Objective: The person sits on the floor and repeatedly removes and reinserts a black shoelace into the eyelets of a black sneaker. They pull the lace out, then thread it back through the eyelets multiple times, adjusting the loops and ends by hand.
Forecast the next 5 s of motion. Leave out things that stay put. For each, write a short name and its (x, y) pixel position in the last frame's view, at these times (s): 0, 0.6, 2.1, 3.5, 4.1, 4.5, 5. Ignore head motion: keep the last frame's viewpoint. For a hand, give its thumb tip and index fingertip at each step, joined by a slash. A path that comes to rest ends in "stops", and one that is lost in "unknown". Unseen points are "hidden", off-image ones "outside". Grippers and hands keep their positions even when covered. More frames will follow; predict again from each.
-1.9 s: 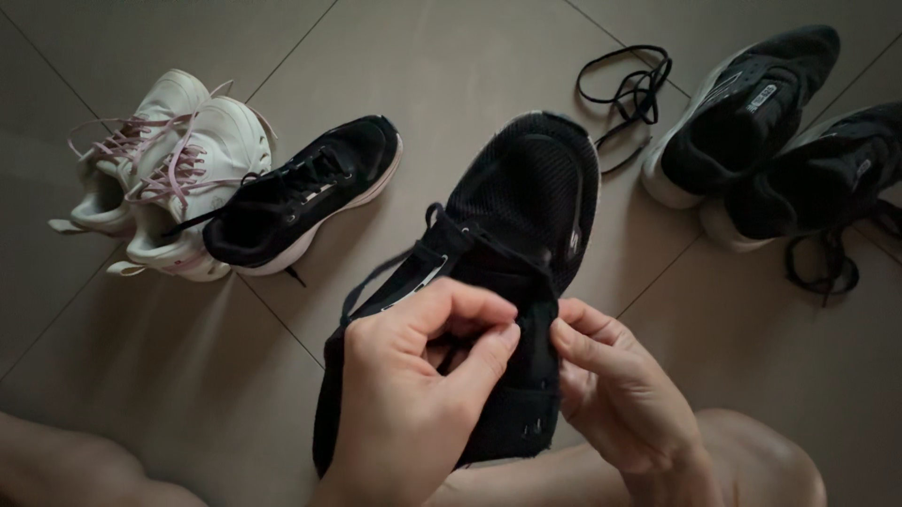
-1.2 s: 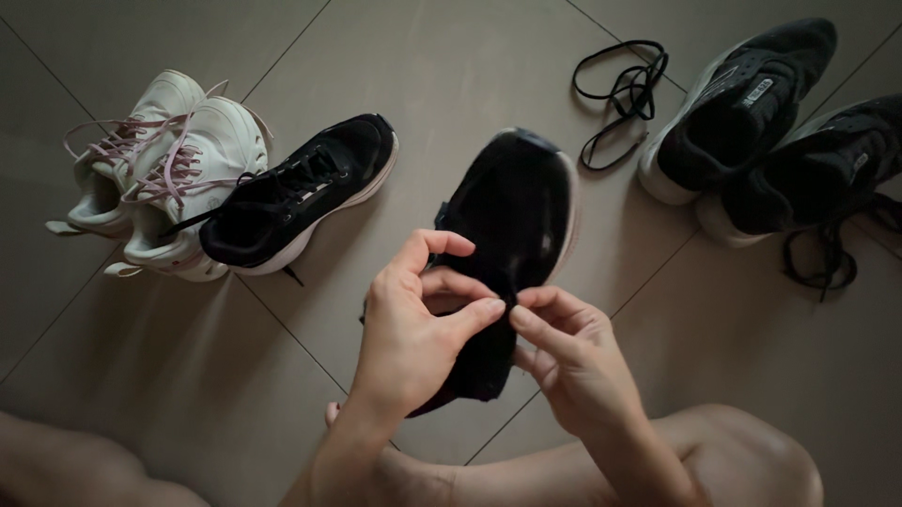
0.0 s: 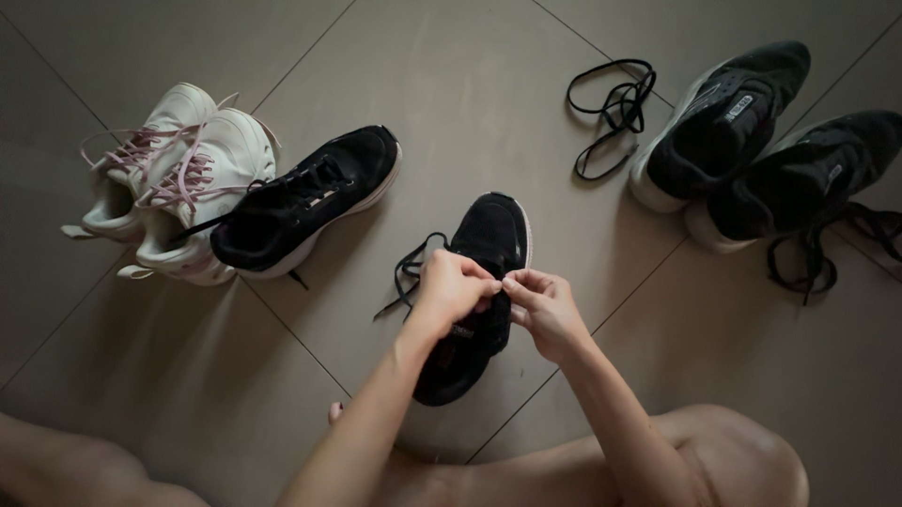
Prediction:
black shoelace: (413, 272) (418, 270) (456, 253) (459, 277) stops
left hand: (496, 287)/(492, 285) (499, 288)/(494, 289) (501, 294)/(500, 291) (518, 349)/(519, 352) (510, 345)/(510, 351) (521, 355)/(524, 348) (516, 346)/(517, 340)
right hand: (509, 280)/(506, 285) (512, 285)/(510, 288) (517, 299)/(526, 291) (539, 345)/(552, 339) (535, 348)/(558, 331) (542, 342)/(543, 337) (540, 336)/(535, 328)

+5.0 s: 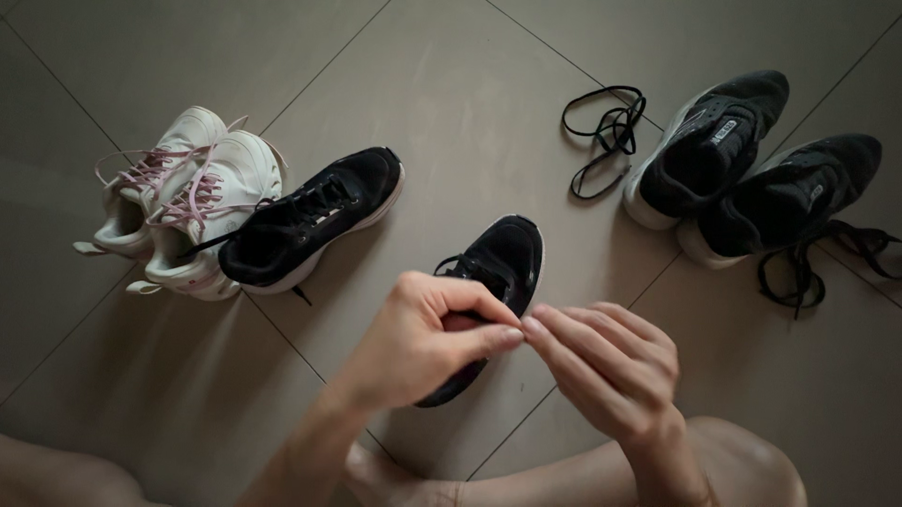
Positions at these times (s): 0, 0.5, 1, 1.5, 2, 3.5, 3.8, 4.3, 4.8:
black sneaker: (481, 307) (481, 307) (481, 307) (475, 312) (457, 340) (483, 302) (483, 306) stops
black shoelace: (461, 270) (494, 280) (461, 274) (462, 276) (463, 281) (415, 293) (420, 295) stops
left hand: (515, 335)/(516, 331) (518, 291)/(516, 283) (481, 277)/(479, 281) (467, 265)/(468, 268) (468, 308)/(461, 302) (496, 276)/(490, 274) (499, 274)/(497, 277) (504, 273)/(505, 274) (508, 277)/(504, 279)
right hand: (537, 326)/(532, 315) (536, 287)/(538, 286) (493, 288)/(516, 272) (501, 282)/(504, 278) (542, 295)/(523, 294) (514, 285)/(507, 277) (514, 287)/(510, 277) stops

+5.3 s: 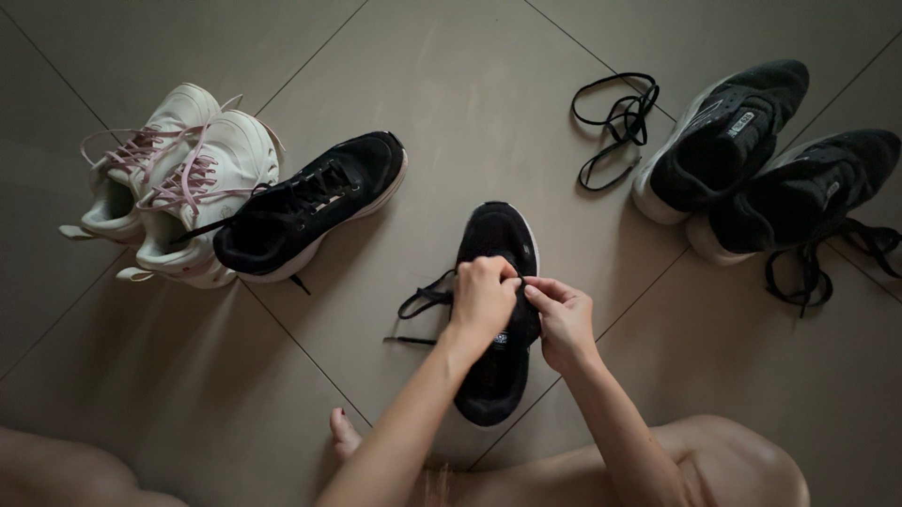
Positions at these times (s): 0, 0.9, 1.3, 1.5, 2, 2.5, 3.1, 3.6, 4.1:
black shoelace: (427, 299) (427, 288) (412, 304) (492, 282) (499, 281) (499, 278) (496, 276) (413, 290) (410, 290)
left hand: (518, 276)/(513, 274) (511, 280)/(510, 276) (502, 278)/(495, 253) (508, 287)/(508, 254) (510, 282)/(509, 281) (508, 282)/(508, 282) (493, 280)/(489, 281) (488, 277)/(483, 283) (495, 276)/(493, 281)
right hand: (529, 287)/(522, 281) (523, 288)/(520, 283) (515, 295)/(512, 266) (514, 299)/(513, 281) (523, 287)/(524, 282) (549, 282)/(544, 269) (516, 287)/(519, 282) (519, 288)/(516, 281) (525, 283)/(513, 279)

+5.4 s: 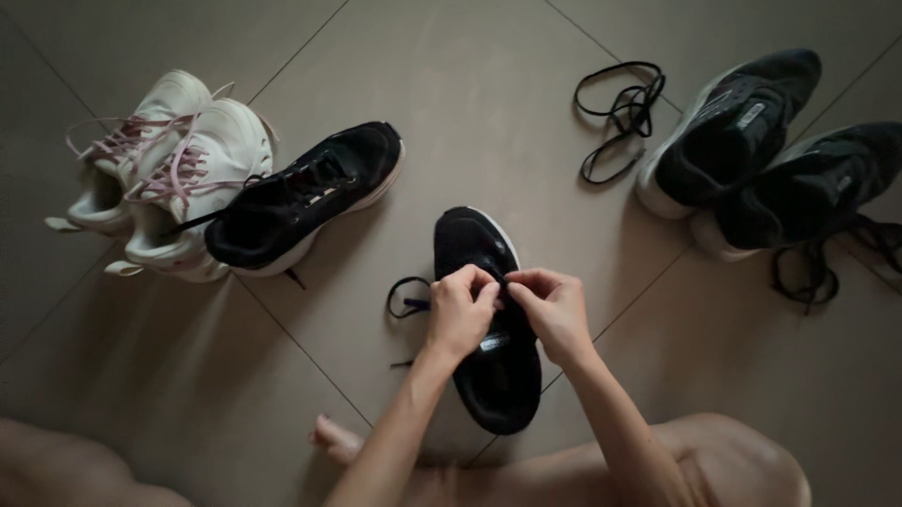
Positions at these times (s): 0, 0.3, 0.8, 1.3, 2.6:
black sneaker: (489, 320) (491, 321) (493, 345) (484, 334) (483, 317)
black shoelace: (410, 299) (418, 295) (492, 323) (506, 307) (413, 285)
left hand: (491, 280)/(490, 288) (487, 292)/(490, 298) (514, 347)/(515, 340) (507, 320)/(505, 314) (501, 280)/(499, 276)
right hand: (511, 284)/(507, 279) (516, 290)/(509, 286) (563, 335)/(543, 323) (534, 325)/(524, 314) (513, 284)/(514, 282)

